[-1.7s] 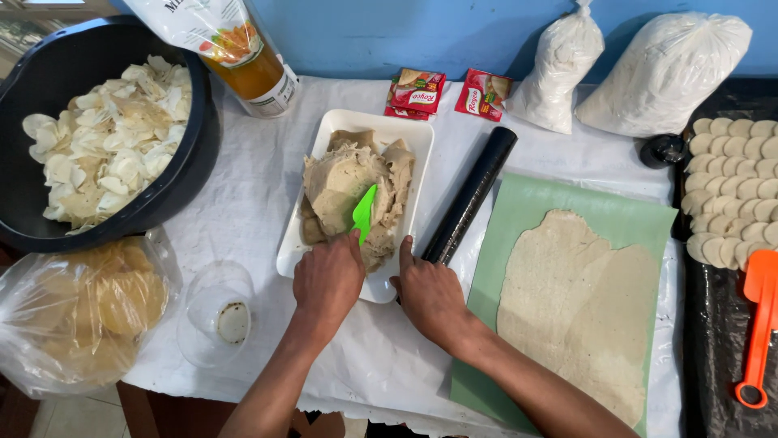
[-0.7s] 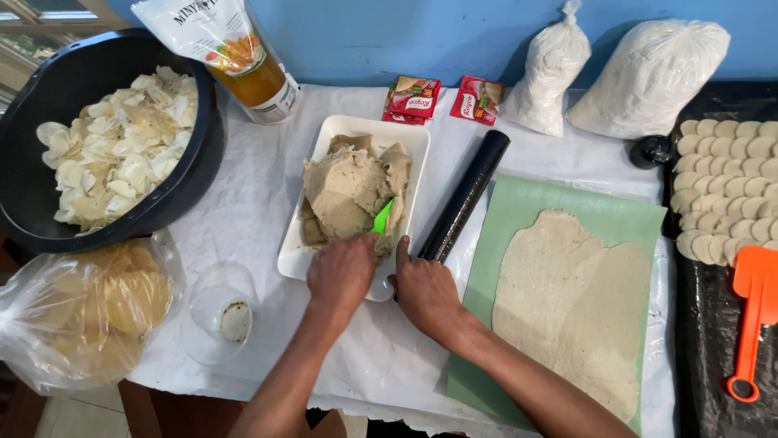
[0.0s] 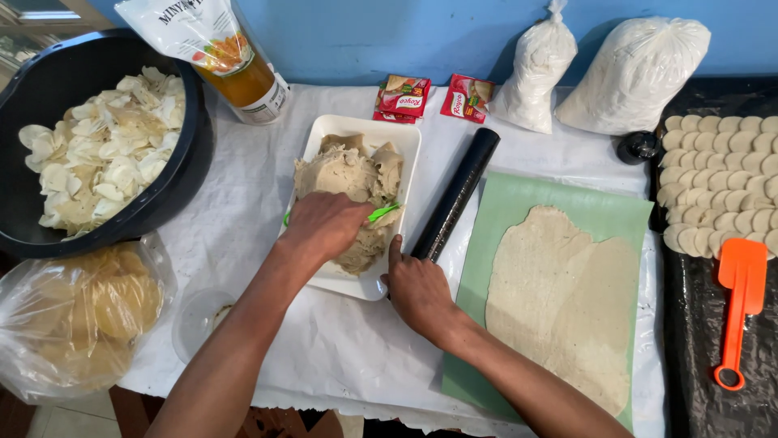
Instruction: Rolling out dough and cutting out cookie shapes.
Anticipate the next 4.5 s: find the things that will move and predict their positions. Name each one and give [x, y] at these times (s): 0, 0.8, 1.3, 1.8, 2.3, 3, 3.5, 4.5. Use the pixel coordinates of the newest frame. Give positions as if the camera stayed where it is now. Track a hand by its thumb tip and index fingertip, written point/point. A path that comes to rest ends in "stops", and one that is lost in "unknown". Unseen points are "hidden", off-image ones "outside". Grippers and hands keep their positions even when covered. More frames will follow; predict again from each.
green plastic spatula: [372, 215] [386, 286] [458, 341] [443, 347] [458, 342] [445, 341] [452, 357] [443, 345]
small lump of dough: hidden [419, 262] [495, 314] [505, 324] [498, 319] [499, 331] stops
left hand: [357, 217]/[362, 218] [380, 298]/[384, 283] [438, 358]/[464, 328] [409, 359]/[454, 334] [443, 366]/[470, 333] [414, 375]/[435, 330] [435, 381]/[475, 345] [439, 373]/[431, 343]
right hand: [386, 281]/[399, 237] [434, 403]/[438, 380] [524, 433]/[510, 408] [524, 433]/[515, 416] [524, 437]/[515, 417] [523, 429]/[517, 417] [523, 430]/[515, 415] [517, 427]/[513, 417]

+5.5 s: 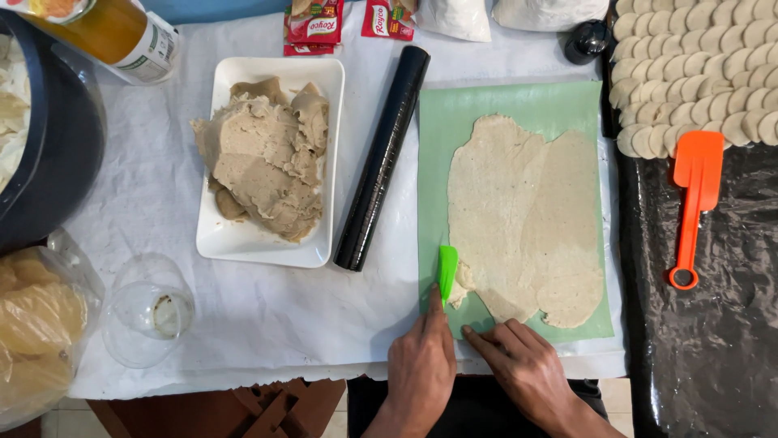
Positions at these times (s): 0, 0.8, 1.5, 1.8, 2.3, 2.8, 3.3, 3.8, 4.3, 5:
green plastic spatula: [445, 286] [325, 213] [307, 217] stops
black rolling pin: [382, 158] [382, 158] [388, 154] [439, 199] [469, 281] [470, 251] [467, 219] [468, 278] [476, 303] [477, 297]
left hand: [442, 326]/[431, 288] [340, 263]/[325, 218] [397, 219]/[364, 180] [401, 273]/[373, 226] [431, 305]/[425, 261] [449, 224]/[422, 178] [444, 240]/[427, 200] [440, 303]/[432, 266] [425, 344]/[440, 308] [438, 322]/[426, 280]
right hand: [493, 354]/[468, 324] [497, 352]/[470, 322] [495, 353]/[471, 326] [493, 352]/[486, 326] [501, 299]/[508, 257] [501, 214]/[520, 170] [527, 122]/[546, 98] [509, 270]/[525, 227] [518, 327]/[529, 282] [517, 312]/[524, 266]

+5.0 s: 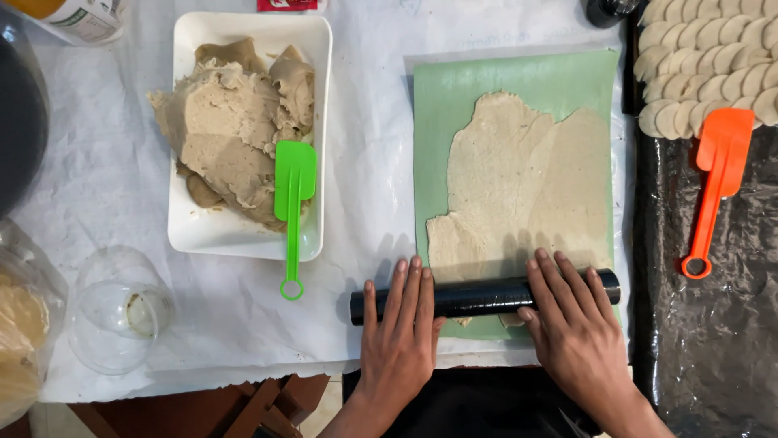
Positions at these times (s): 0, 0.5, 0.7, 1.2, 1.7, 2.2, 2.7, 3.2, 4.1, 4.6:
black rolling pin: [485, 298] [487, 253] [490, 242] [499, 252] [493, 266] [496, 218] [496, 203] [503, 247] [496, 222] [494, 195]
green rolling mat: [515, 195] [515, 195] [515, 195] [515, 195] [515, 195] [515, 195] [520, 199] [519, 231] stops
flattened dough sheet: [526, 206] [526, 206] [526, 206] [526, 206] [526, 206] [526, 206] [525, 225] [517, 242] stops
left hand: [439, 318]/[427, 275] [458, 217]/[421, 161] [451, 221]/[416, 169] [432, 277]/[417, 233] [443, 276]/[421, 227] [455, 168]/[412, 111] [435, 230]/[421, 190] [434, 286]/[419, 243] [446, 187]/[416, 136] [454, 222]/[435, 182]
right hand: [522, 308]/[531, 260] [526, 199]/[547, 151] [542, 170]/[570, 127] [523, 256]/[533, 224] [503, 269]/[526, 218] [509, 152]/[540, 100] [508, 71]/[508, 59] [530, 227]/[538, 175] [499, 163]/[524, 107] [499, 94]/[499, 82]

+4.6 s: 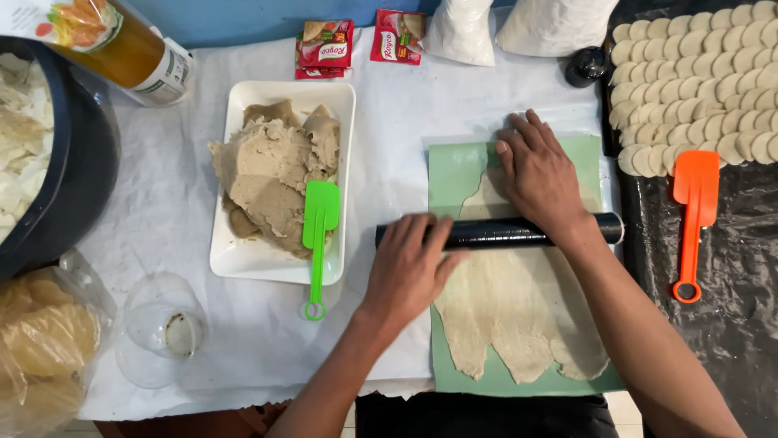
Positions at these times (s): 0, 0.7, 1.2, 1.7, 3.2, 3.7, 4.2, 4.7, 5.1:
black rolling pin: [500, 232] [499, 303] [499, 262] [501, 206] [503, 246] [501, 259] [499, 199] [506, 172] [501, 177]
left hand: [463, 256]/[445, 220] [454, 331]/[441, 296] [461, 244]/[438, 195] [457, 130]/[426, 94] [488, 224]/[450, 173] [474, 279]/[456, 235] [482, 164]/[448, 114] [495, 163]/[476, 132] [483, 208]/[473, 168]
right hand: [502, 145]/[501, 134] [515, 321]/[519, 278] [506, 230]/[524, 183] [525, 101]/[532, 85] [530, 205]/[553, 152] [526, 278]/[552, 226] [520, 148]/[544, 101] [570, 50]/[567, 54] [576, 148]/[584, 124]

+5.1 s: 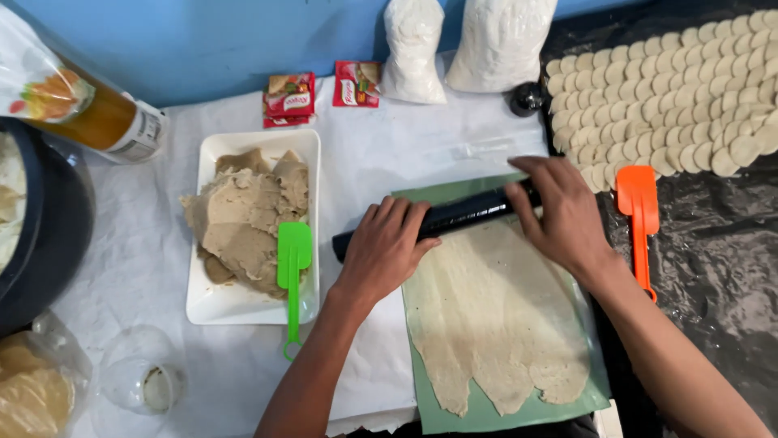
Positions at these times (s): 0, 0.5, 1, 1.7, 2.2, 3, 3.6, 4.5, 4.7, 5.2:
black rolling pin: [452, 217] [459, 279] [452, 219] [450, 202] [367, 224] [334, 225] stops
small black round cutter: [526, 100] [526, 100] [526, 100] [526, 100] [526, 100] [468, 214] [414, 245] [443, 230] [440, 236] [436, 232]
left hand: [440, 247]/[427, 210] [449, 298]/[430, 256] [432, 167]/[394, 122] [453, 235]/[438, 196] [388, 228]/[367, 201] [395, 205]/[398, 193] [395, 206]/[397, 198] stops
right hand: [513, 187]/[517, 164] [496, 282]/[508, 229] [483, 151]/[489, 128] [600, 146]/[573, 150] [549, 153]/[565, 123] [459, 223]/[479, 194] [406, 259]/[426, 234] [433, 243]/[457, 213] [436, 252]/[451, 217] [423, 241]/[450, 228]

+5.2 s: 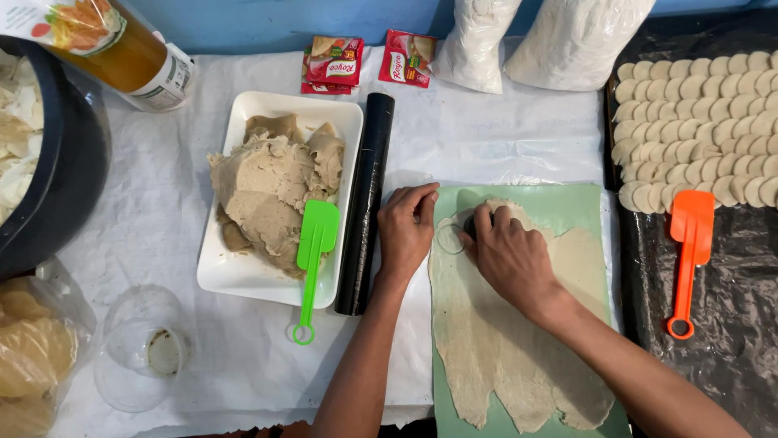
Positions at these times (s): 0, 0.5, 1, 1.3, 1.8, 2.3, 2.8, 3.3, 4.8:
small black round cutter: [474, 226] [520, 232] [509, 219] [509, 222] [552, 252] [543, 239] [605, 252] [589, 246] [478, 257]
right hand: [458, 234]/[488, 224] [506, 239]/[536, 217] [489, 225]/[520, 221] [489, 221]/[521, 218] [532, 261]/[565, 238] [518, 244]/[553, 244] [581, 256]/[613, 242] [553, 252]/[594, 247] [463, 266]/[493, 253]

